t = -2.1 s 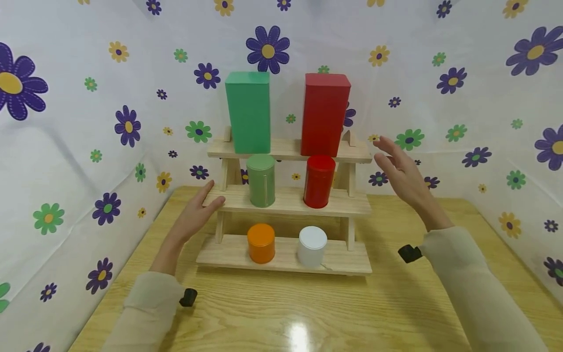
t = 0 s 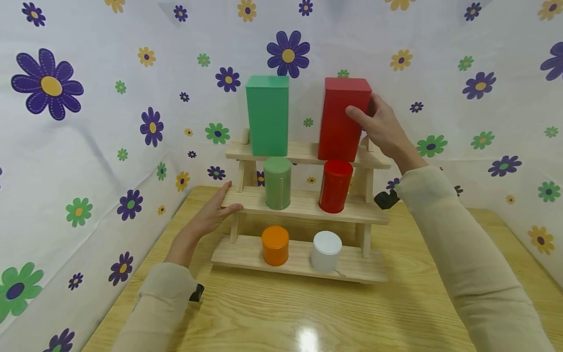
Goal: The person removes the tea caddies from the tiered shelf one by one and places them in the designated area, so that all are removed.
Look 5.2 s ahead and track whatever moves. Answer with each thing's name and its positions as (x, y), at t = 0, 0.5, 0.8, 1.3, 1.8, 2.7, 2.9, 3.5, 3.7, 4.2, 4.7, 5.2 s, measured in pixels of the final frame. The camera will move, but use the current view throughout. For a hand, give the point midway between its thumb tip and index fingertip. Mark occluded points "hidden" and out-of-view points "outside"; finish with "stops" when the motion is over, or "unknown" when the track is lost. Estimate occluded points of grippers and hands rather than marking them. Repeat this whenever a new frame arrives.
red rectangular tea caddy: (343, 119) (358, 118) (372, 115) (397, 113) (422, 115) (446, 125) (440, 133) (422, 163) (418, 173) (411, 189) (405, 198) (401, 201)
right hand: (349, 104) (363, 101) (378, 98) (404, 97) (430, 98) (452, 108) (446, 117) (429, 151) (425, 161) (416, 176) (410, 183) (406, 187)

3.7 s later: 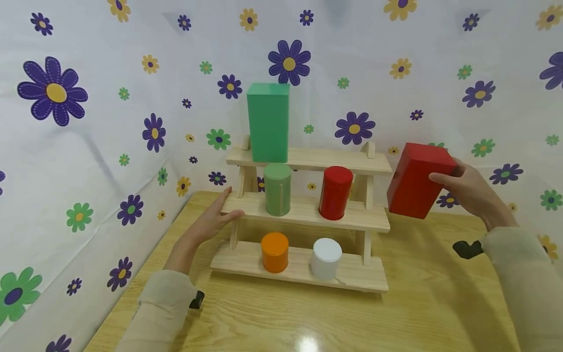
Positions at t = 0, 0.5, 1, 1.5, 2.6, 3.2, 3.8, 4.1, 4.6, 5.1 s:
red rectangular tea caddy: (419, 180) (411, 196) (406, 204) (402, 208) stops
right hand: (425, 167) (417, 183) (411, 189) (406, 194) (432, 163) (442, 134) (418, 126) (395, 123) (353, 117) (317, 113)

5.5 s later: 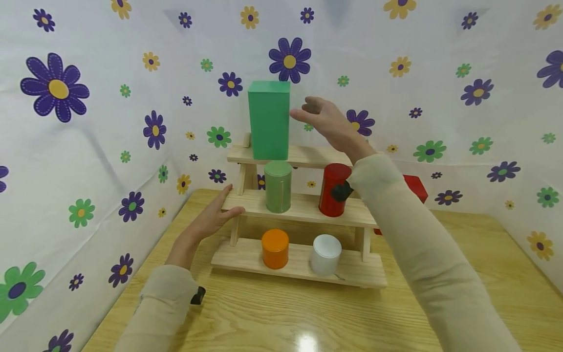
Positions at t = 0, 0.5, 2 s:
green rectangular tea caddy: (269, 120) (269, 120) (332, 111)
right hand: (300, 108) (288, 105) (338, 98)

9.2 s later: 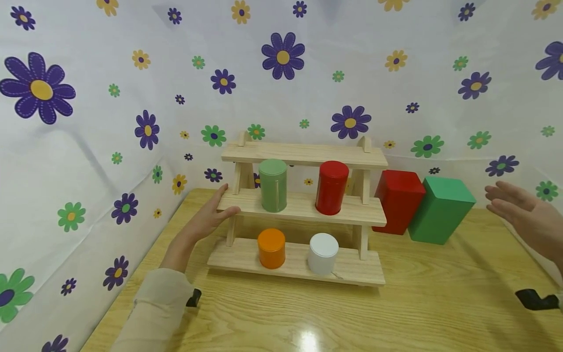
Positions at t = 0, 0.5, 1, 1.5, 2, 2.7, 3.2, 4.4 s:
right hand: (489, 191) (482, 191) (453, 186) (424, 189) (394, 190) (360, 187) (347, 185) (327, 180)

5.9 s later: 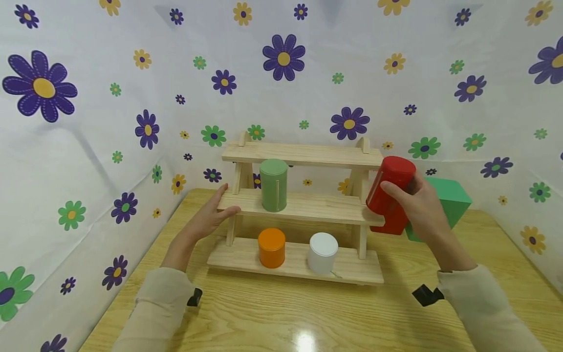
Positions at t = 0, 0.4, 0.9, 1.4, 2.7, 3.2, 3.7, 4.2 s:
red cylindrical tea caddy: (391, 186) (407, 187) (427, 191) (434, 193) (419, 211) (410, 219) (401, 229) (398, 235)
right hand: (386, 175) (402, 175) (420, 179) (426, 181) (413, 201) (405, 210) (398, 219) (395, 225)

